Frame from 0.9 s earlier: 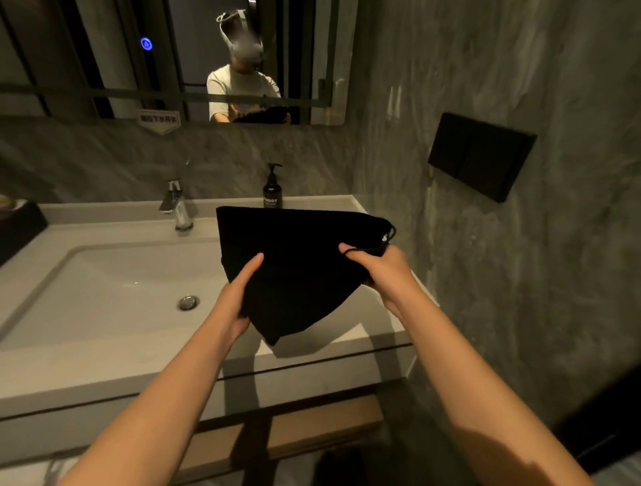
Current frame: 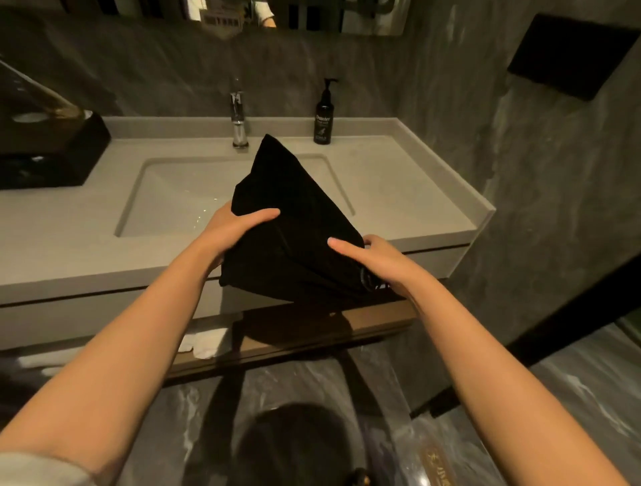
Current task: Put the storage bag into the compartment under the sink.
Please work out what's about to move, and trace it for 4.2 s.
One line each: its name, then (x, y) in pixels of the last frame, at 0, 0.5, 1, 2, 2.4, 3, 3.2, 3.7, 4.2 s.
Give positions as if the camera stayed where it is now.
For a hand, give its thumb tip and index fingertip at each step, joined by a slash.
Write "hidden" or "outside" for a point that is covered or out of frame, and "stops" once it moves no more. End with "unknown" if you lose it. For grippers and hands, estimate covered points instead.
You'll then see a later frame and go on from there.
black drawstring storage bag: (293, 235) (313, 288) (344, 361) (304, 332) (299, 328) (299, 324) stops
left hand: (280, 210)/(262, 199) (311, 255)/(294, 239) (311, 304)/(292, 282) (315, 263)/(299, 244) (314, 263)/(298, 243) (314, 262)/(296, 242) (314, 261)/(297, 242) (313, 261)/(297, 244) (301, 280)/(296, 250)
right hand: (330, 240)/(336, 252) (333, 305)/(336, 296) (361, 376)/(363, 377) (317, 323)/(321, 315) (312, 322)/(318, 314) (309, 331)/(324, 312) (309, 327)/(323, 311) (307, 321)/(327, 308) (344, 316)/(357, 305)

